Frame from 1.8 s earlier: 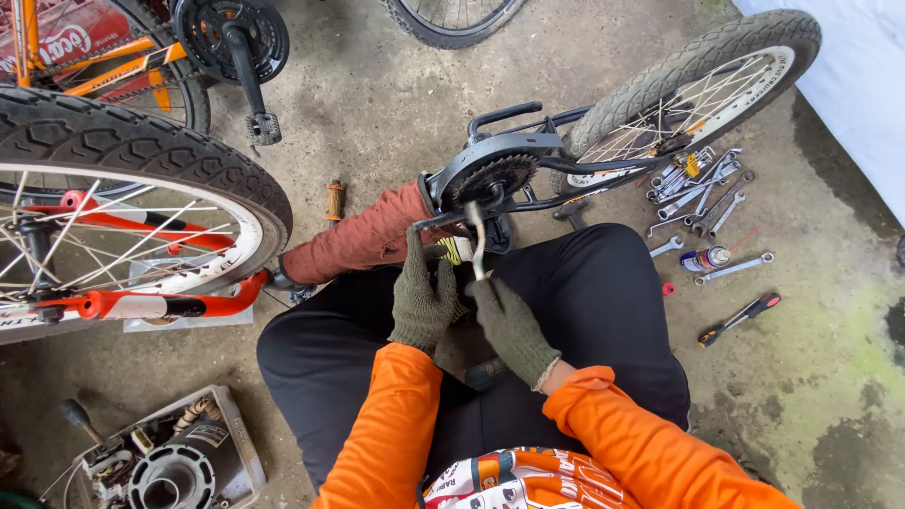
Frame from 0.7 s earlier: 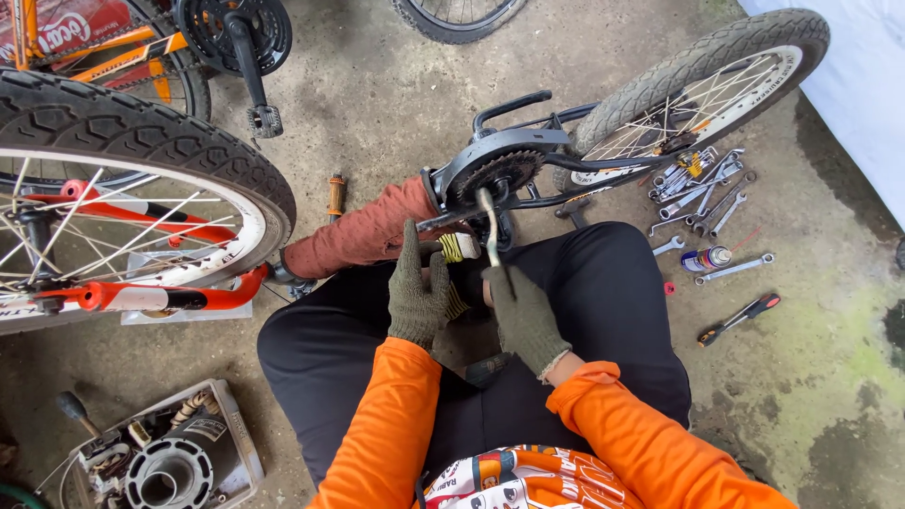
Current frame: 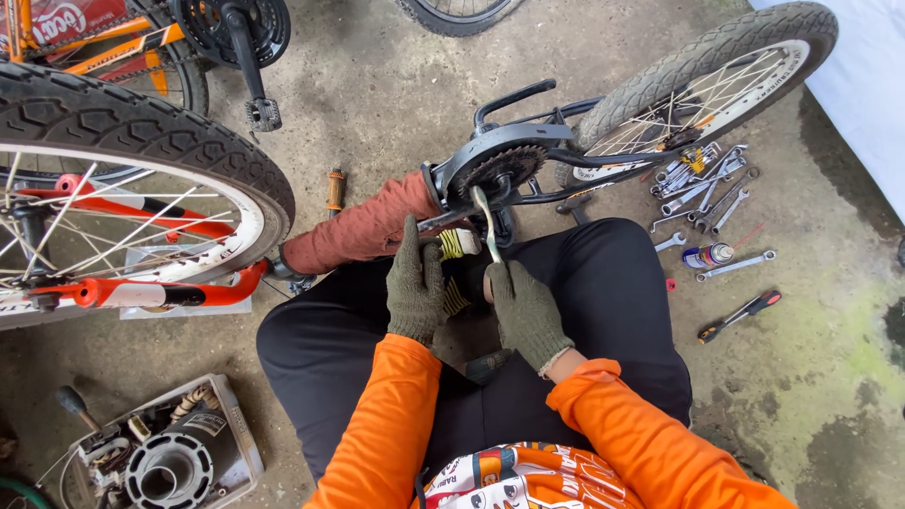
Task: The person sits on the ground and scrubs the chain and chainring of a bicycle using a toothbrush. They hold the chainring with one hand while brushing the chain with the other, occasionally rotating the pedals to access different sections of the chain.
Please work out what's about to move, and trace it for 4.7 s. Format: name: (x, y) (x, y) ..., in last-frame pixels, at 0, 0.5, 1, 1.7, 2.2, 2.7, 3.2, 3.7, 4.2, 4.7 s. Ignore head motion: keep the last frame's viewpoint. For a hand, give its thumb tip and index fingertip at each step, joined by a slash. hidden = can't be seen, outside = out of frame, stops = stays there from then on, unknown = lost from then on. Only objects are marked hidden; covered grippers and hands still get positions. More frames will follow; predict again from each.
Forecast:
white and green toothbrush: (491, 233) (457, 254) (451, 259) (450, 249) (479, 227) (490, 169) (498, 159) (526, 166) (534, 164) (536, 163)
black bicycle crankset with chainring: (499, 175) (501, 176) (499, 176) (495, 176) (503, 170) (523, 156) (527, 144) (499, 149) stops
left hand: (430, 252)/(406, 220) (413, 241)/(408, 227) (419, 238)/(417, 231) (418, 241)/(410, 219) (451, 205)/(448, 168) (529, 183)/(504, 114) (533, 171)/(530, 111) (568, 169)/(566, 116) (570, 162)/(559, 125) (569, 174)/(552, 137)
right hand: (494, 281)/(483, 280) (475, 296)/(481, 301) (470, 295)/(477, 302) (457, 298)/(450, 295) (471, 290)/(461, 276) (456, 254)/(460, 227) (447, 240)/(453, 216) (461, 232)/(467, 210) (465, 223)/(471, 206) (467, 229)/(472, 215)

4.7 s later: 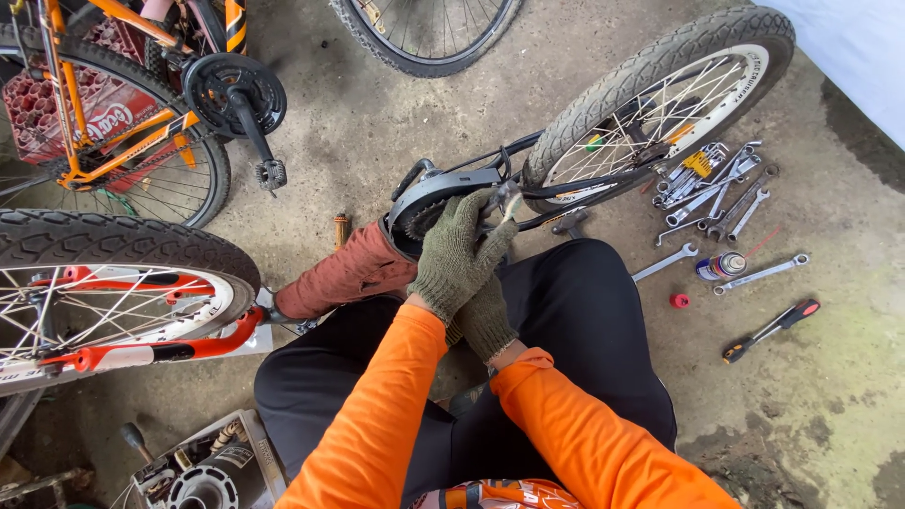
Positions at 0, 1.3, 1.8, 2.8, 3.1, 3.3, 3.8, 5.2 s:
white and green toothbrush: (509, 208) (495, 207) (501, 214) (492, 209) (486, 235) (486, 237) (498, 250) (505, 247)
left hand: (513, 229)/(495, 194) (486, 214)/(462, 178) (493, 242)/(481, 194) (487, 233)/(479, 194) (496, 238)/(480, 197) (494, 238)/(483, 200) (485, 232)/(480, 194) (482, 240)/(471, 195)
right hand: (445, 278)/(451, 264) (446, 281)/(447, 278) (452, 273)/(450, 274) (455, 301)/(449, 308) (468, 306)/(458, 308) (469, 301)/(458, 293) (495, 288)/(484, 294) (502, 292)/(490, 296)

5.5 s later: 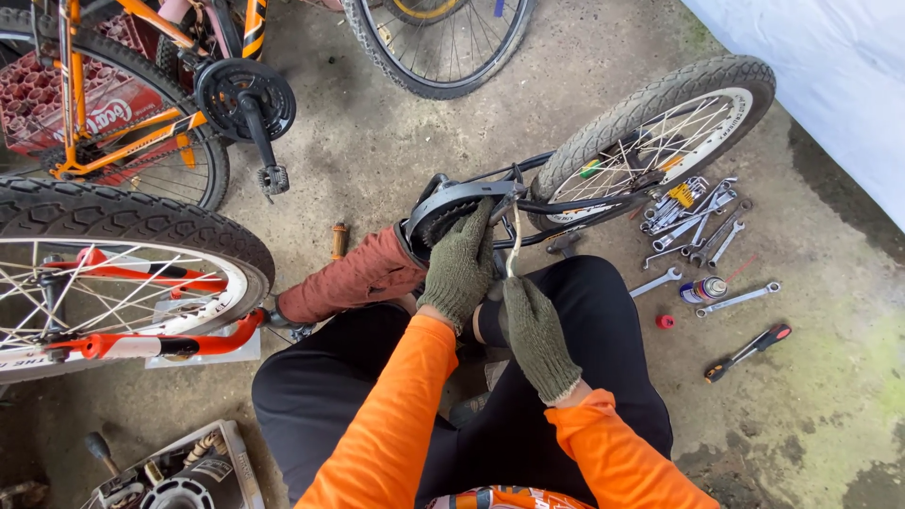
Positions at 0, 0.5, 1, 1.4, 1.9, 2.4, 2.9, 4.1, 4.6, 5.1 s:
white and green toothbrush: (515, 246) (534, 242) (547, 238) (551, 227) (543, 220) (545, 215) (520, 223) (526, 224) (503, 238) (497, 249)
left hand: (489, 236)/(495, 200) (497, 229)/(487, 198) (502, 250)/(502, 212) (500, 235)/(500, 209) (486, 217)/(486, 196) (514, 255)/(496, 204) (502, 230)/(499, 210) (494, 233)/(490, 217) (484, 231)/(484, 210) (469, 229)/(483, 218)
right hand: (510, 287)/(494, 296) (543, 300)/(510, 298) (538, 281)/(536, 275) (537, 261)/(553, 252) (534, 263)/(532, 261) (531, 259)/(541, 256) (507, 266)/(526, 249) (515, 266)/(496, 280) (507, 282)/(492, 289) (556, 295)/(551, 313)

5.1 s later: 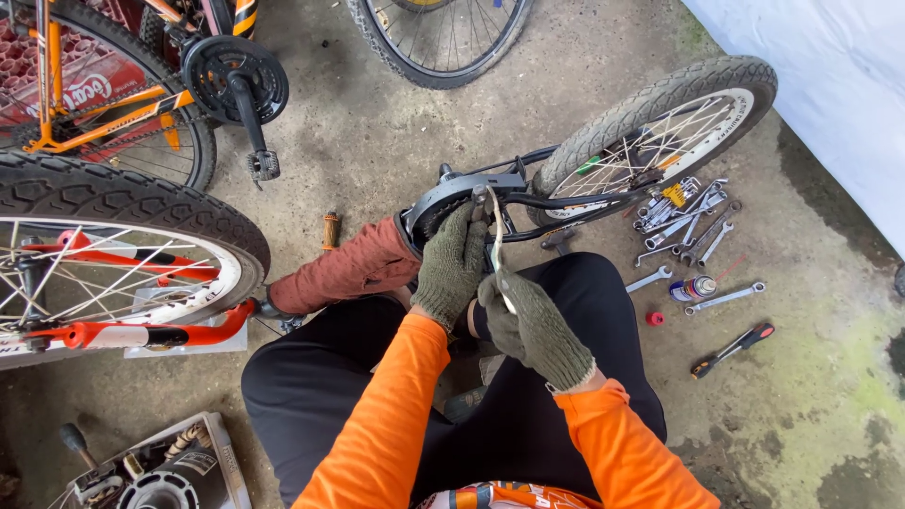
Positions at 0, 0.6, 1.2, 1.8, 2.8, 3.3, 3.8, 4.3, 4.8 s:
white and green toothbrush: (498, 243) (498, 241) (469, 264) (465, 263) (476, 261) (461, 270) (437, 296) (459, 277) (486, 263)
black bicycle crankset with chainring: (454, 213) (455, 214) (466, 216) (464, 219) (465, 220) (464, 221) (470, 219) stops
left hand: (472, 222)/(484, 212) (487, 234)/(486, 209) (434, 235)/(418, 203) (413, 236)/(399, 207) (397, 280)/(386, 261) (401, 284)/(398, 265) stops
right hand: (555, 291)/(550, 309) (515, 310)/(517, 336) (476, 296)/(469, 326) (463, 303)/(459, 317) (477, 291)/(484, 310) (468, 311)/(478, 307) (450, 328)/(464, 312) (475, 331)/(474, 311) (486, 312)/(496, 303)

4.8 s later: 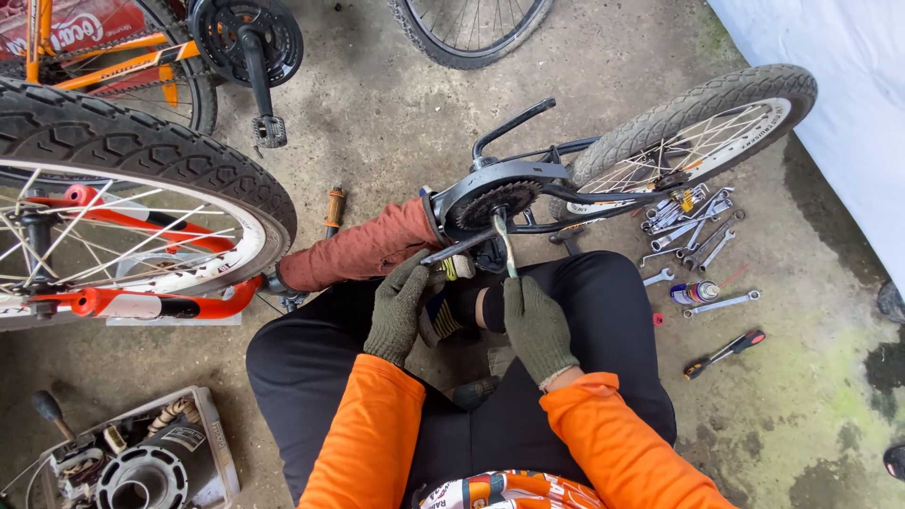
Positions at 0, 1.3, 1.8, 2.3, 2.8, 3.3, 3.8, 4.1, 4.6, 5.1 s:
white and green toothbrush: (508, 250) (557, 188) (541, 194) (539, 191) (548, 195) (504, 209) (539, 196) (515, 198) (518, 207) (553, 196)
left hand: (419, 267)/(422, 252) (501, 207)/(471, 150) (498, 200)/(491, 160) (501, 197)/(489, 160) (469, 230)/(443, 171) (461, 243)/(445, 184) (451, 247)/(438, 194) (462, 250)/(443, 202) (456, 239)/(440, 194) (454, 248)/(438, 203)
right hand: (505, 300)/(515, 292) (561, 233)/(559, 229) (543, 236)/(535, 240) (545, 232)/(542, 244) (544, 235)/(556, 236) (515, 249)/(521, 243) (549, 239)/(550, 237) (535, 236)/(536, 227) (541, 240)/(556, 232) (560, 249)/(561, 245)

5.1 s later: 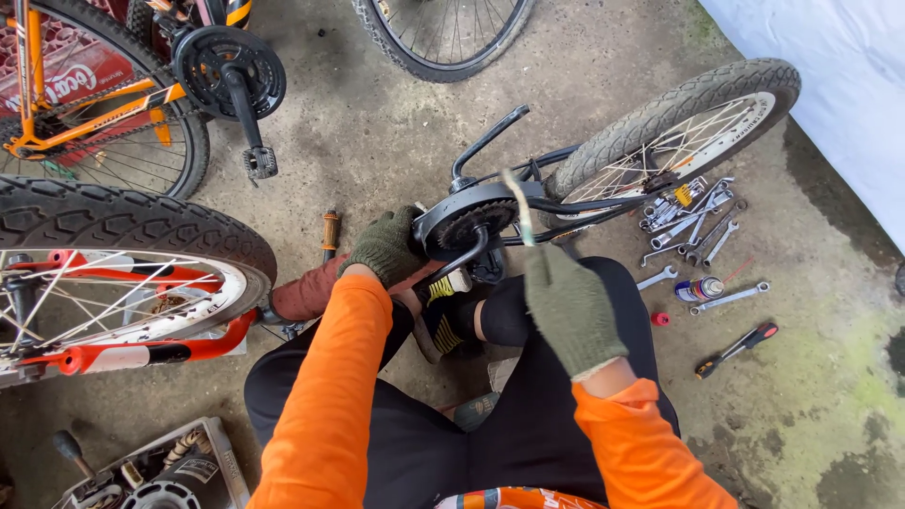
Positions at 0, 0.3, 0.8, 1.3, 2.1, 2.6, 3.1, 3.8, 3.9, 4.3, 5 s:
white and green toothbrush: (523, 212) (475, 237) (477, 222) (517, 217) (538, 207) (533, 205) (484, 226) (546, 203) (552, 224) (593, 192) (498, 218)
left hand: (439, 265)/(422, 221) (428, 272)/(420, 225) (435, 268)/(420, 218) (436, 265)/(416, 223) (433, 258)/(414, 219) (434, 252)/(414, 219) (431, 246)/(413, 218) (434, 253)/(414, 219) stops
right hand: (534, 266)/(536, 260) (500, 268)/(502, 268) (495, 263)/(503, 266) (539, 260)/(536, 249) (541, 253)/(550, 248) (544, 249)/(548, 261) (503, 260)/(513, 261) (561, 245)/(562, 255) (565, 267)/(574, 262) (585, 231)/(595, 199) (505, 257)/(509, 240)

